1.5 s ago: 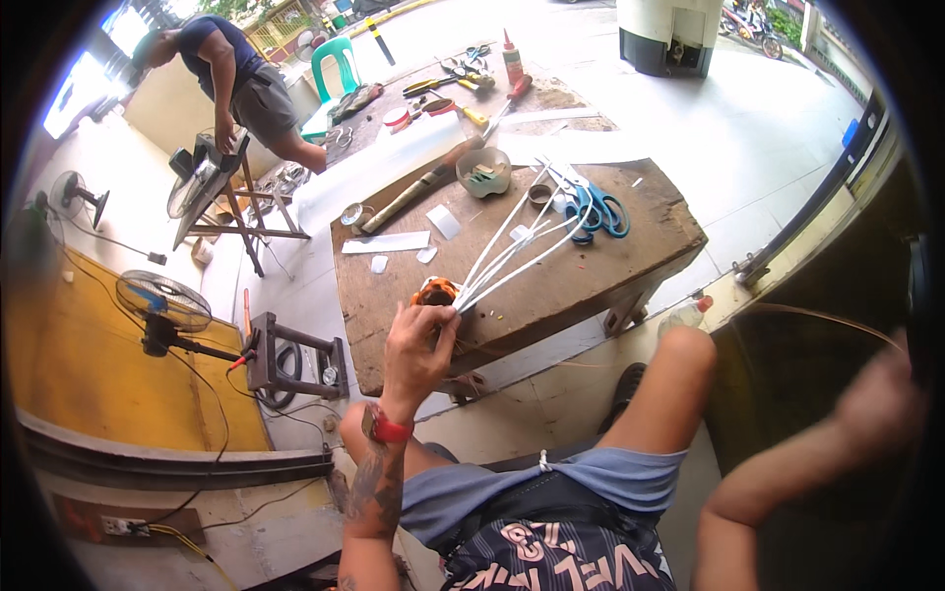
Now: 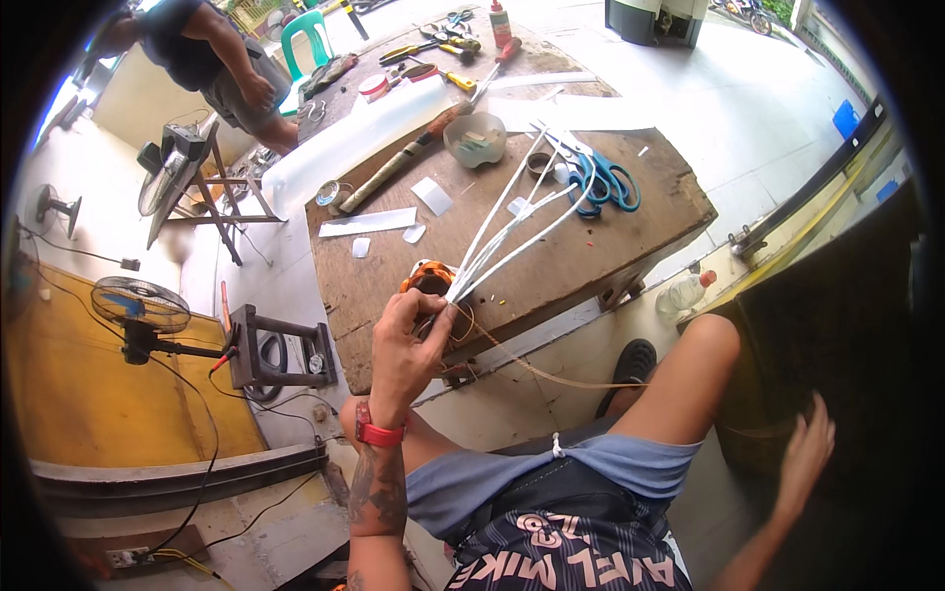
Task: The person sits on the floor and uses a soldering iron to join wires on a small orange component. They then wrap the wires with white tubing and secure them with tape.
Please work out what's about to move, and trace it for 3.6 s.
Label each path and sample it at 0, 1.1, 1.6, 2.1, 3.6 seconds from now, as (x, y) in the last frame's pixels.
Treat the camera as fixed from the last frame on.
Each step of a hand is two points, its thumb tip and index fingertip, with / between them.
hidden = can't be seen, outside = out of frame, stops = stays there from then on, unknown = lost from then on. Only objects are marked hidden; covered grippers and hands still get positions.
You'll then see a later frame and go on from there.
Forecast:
thin tan lacing thread: (554, 378) (459, 330) (451, 334) (451, 335) (468, 331)
right hand: (803, 417)/(815, 389) (451, 341)/(471, 326) (451, 334)/(451, 347) (457, 332)/(453, 336) (530, 299)/(498, 337)

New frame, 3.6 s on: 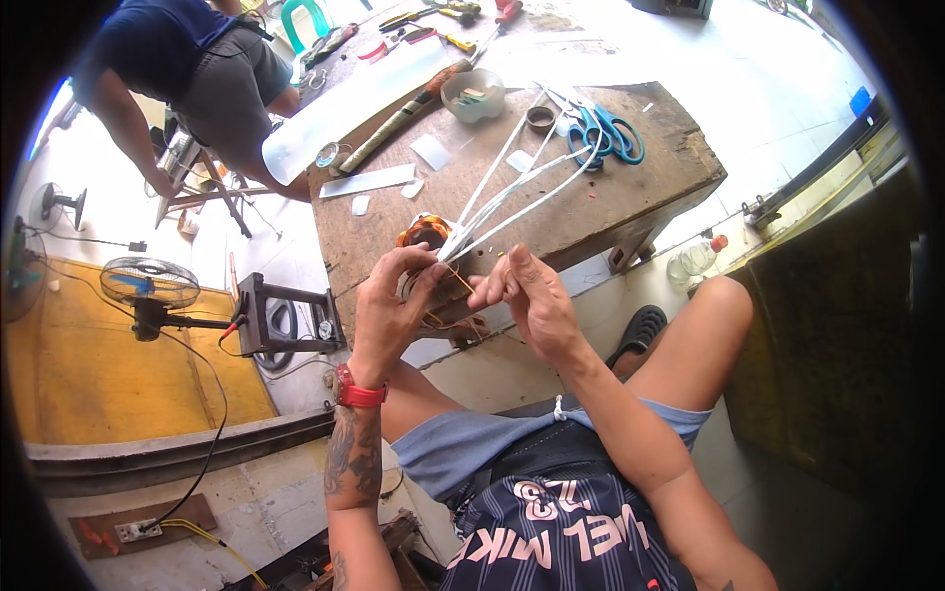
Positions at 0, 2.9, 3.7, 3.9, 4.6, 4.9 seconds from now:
thin tan lacing thread: (464, 282) (458, 288) (751, 341) (479, 280) (462, 288) (476, 294)
left hand: (440, 272)/(431, 255) (440, 283)/(437, 274) (448, 278)/(444, 272) (445, 275)/(440, 267) (451, 270)/(440, 269) (455, 270)/(437, 260)
right hand: (527, 249)/(496, 289) (479, 294)/(485, 294) (882, 370)/(894, 369) (535, 307)/(563, 271) (473, 300)/(486, 324) (503, 282)/(492, 304)

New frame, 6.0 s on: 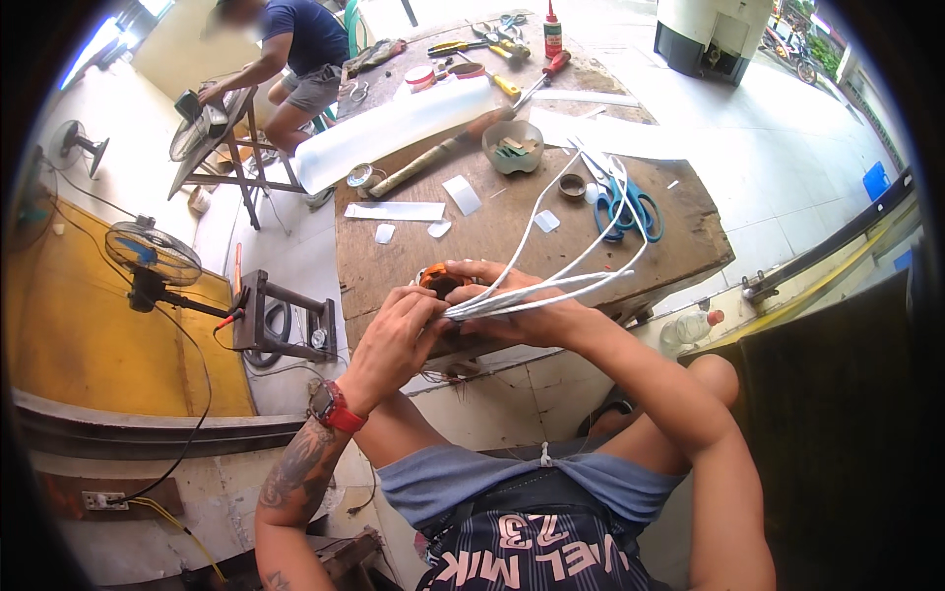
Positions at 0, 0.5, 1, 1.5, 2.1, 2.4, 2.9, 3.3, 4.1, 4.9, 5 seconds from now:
bunch of white tubing: (543, 269) (545, 262) (556, 265) (559, 264) (551, 265) (549, 261) (544, 268) (568, 260) (536, 188) (444, 155) (444, 155)
teal-handled scissors: (623, 195) (623, 195) (616, 190) (630, 188) (762, 217) (547, 379) (512, 349) (519, 348) (541, 345) (604, 149) (614, 154)
left hand: (443, 326)/(443, 311) (444, 318)/(440, 293) (458, 312)/(458, 287) (460, 314)/(454, 290) (462, 311)/(453, 273) (464, 310)/(436, 269) (467, 311)/(431, 266) (509, 306)/(497, 270) (479, 219)/(488, 201) (421, 225)/(413, 187) (447, 303)/(436, 266)
right hand: (465, 331)/(446, 308) (473, 334)/(455, 297) (624, 203)/(627, 190) (645, 197)/(651, 174) (706, 246)/(703, 227) (524, 418)/(555, 388) (486, 384)/(521, 370) (492, 379)/(525, 369) (518, 384)/(554, 352) (611, 163)/(614, 147) (557, 211)/(541, 180)

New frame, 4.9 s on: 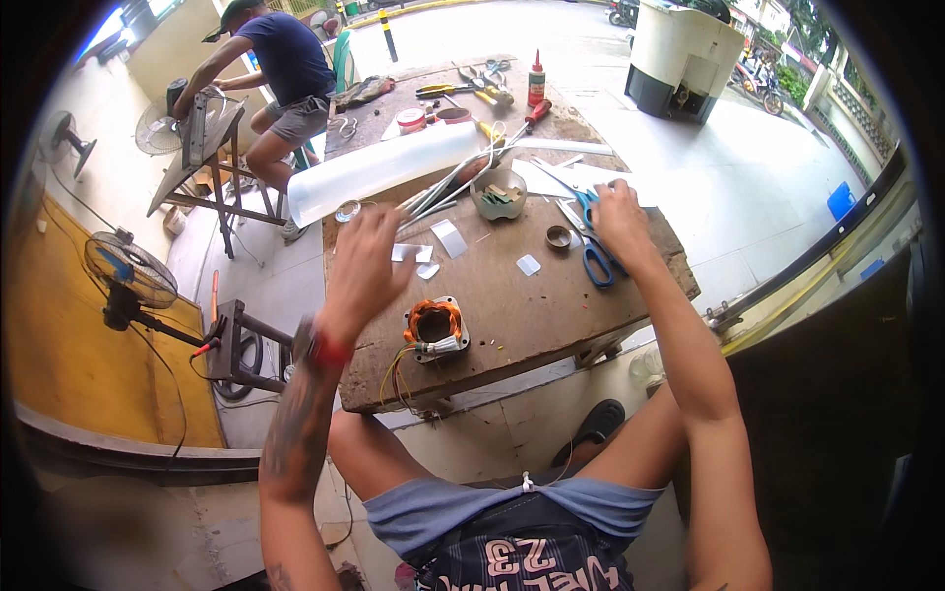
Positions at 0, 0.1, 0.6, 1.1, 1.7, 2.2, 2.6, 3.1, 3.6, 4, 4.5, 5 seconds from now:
thin tan lacing thread: hidden hidden hidden (458, 345) (455, 347) (444, 366) (634, 398) (523, 336) (480, 360) (471, 362) (459, 356) (517, 405)
left hand: (411, 266)/(405, 229) (437, 340)/(427, 305) (430, 372)/(429, 348) (433, 360)/(436, 338) (445, 354)/(436, 348) (446, 343)/(435, 337) (449, 342)/(436, 334) (430, 355)/(434, 342) (431, 360)/(430, 348) (436, 359)/(432, 350) stops
right hand: (587, 209)/(589, 194) (539, 255)/(525, 227) (454, 358)/(443, 345) (455, 356)/(457, 338) (455, 361)/(463, 351) (450, 378)/(462, 372) (852, 430)/(842, 447) (582, 367)/(591, 361) (499, 377)/(505, 371) (484, 381)/(489, 375) (471, 368)/(474, 352) (619, 474)/(627, 426)

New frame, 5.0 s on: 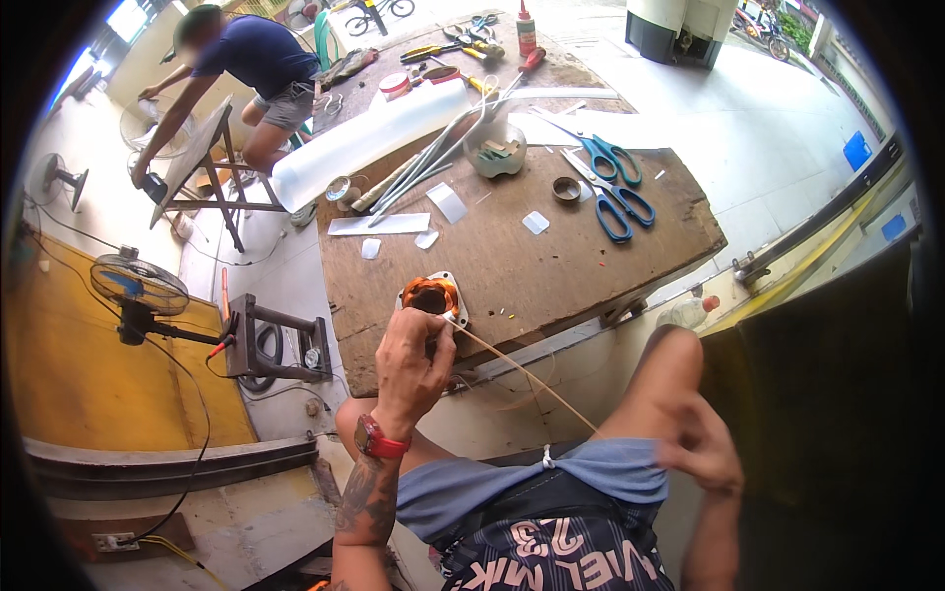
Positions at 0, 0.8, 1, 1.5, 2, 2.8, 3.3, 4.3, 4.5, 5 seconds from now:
motor stator with orange copper coils: (431, 301) (458, 301) (461, 300) (458, 301) (454, 296) (456, 275) stops
thin tan lacing thread: (534, 378) (471, 336) (482, 350) (486, 344) (461, 333) (735, 379) (629, 344) (487, 300) (498, 303) (496, 244)
left hand: (447, 329)/(436, 324) (471, 324)/(450, 315) (467, 324)/(449, 316) (471, 324)/(463, 312) (458, 337)/(463, 315) (470, 297)/(473, 281) (470, 299)/(460, 291) (468, 313)/(461, 303) stops
right hand: (647, 452)/(655, 398) (476, 351)/(490, 344) (488, 386)/(497, 387) (502, 357)/(502, 378) (465, 349)/(481, 362) unknown

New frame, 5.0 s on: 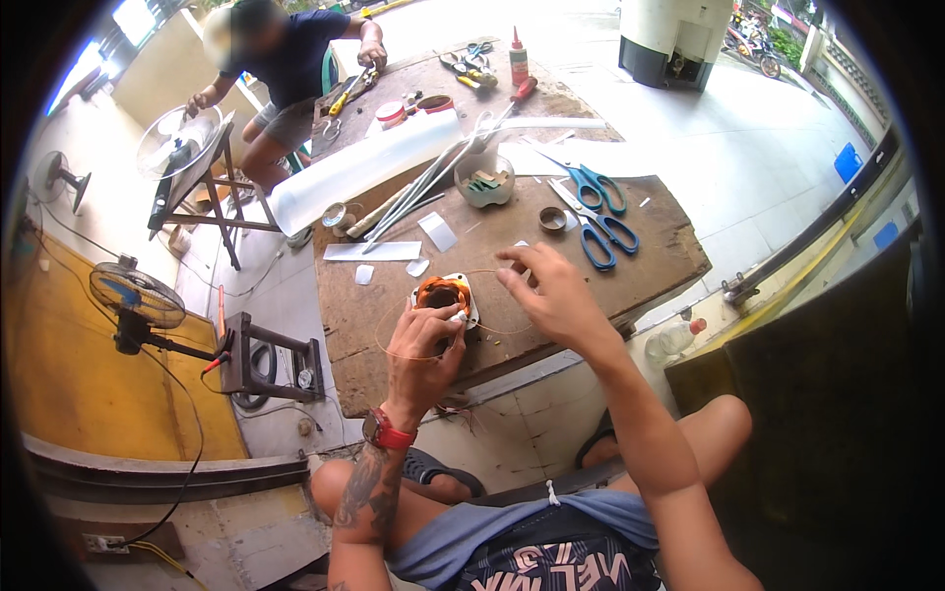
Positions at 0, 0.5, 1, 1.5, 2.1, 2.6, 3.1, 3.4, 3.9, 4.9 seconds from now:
motor stator with orange copper coils: (442, 301) (443, 301) (442, 299) (443, 300) (445, 302) (457, 298) stops
thin tan lacing thread: (484, 272) (500, 348) (465, 315) (481, 341) (498, 368) (481, 354) (495, 349) (562, 333) (770, 350) (518, 350)
left hand: (460, 334)/(455, 326) (460, 332)/(455, 325) (461, 330)/(455, 324) (460, 332)/(454, 324) (461, 332)/(455, 325) (470, 329)/(463, 324) (477, 334)/(469, 328) stops
right hand: (502, 275)/(509, 269) (516, 329)/(488, 326) (473, 304)/(471, 295) (474, 333)/(461, 299) (757, 466)/(762, 455) (482, 389)/(489, 387) (507, 353)/(508, 374) (719, 359)/(699, 372) (846, 387)/(847, 382) (530, 313)/(524, 297)

